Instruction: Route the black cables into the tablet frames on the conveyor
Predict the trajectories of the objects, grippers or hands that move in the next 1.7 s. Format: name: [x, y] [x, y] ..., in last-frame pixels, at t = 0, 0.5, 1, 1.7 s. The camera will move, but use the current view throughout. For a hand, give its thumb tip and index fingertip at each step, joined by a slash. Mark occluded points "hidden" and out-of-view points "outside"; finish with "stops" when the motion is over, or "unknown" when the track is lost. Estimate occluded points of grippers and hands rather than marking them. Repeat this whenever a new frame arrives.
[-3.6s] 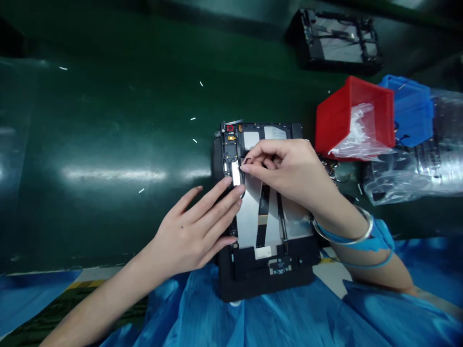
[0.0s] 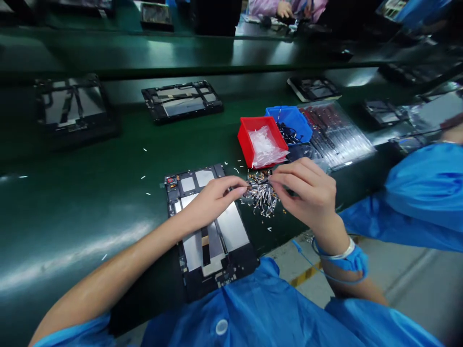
thin black cable strip: [258, 184] [238, 172] [227, 167] [229, 174]
left hand: [246, 188]/[250, 192] [235, 177]/[244, 177] [226, 170]/[227, 168] [224, 179]/[229, 154]
right hand: [275, 176]/[269, 183] [243, 175]/[236, 176] [246, 163]/[236, 163] [255, 152]/[247, 152]

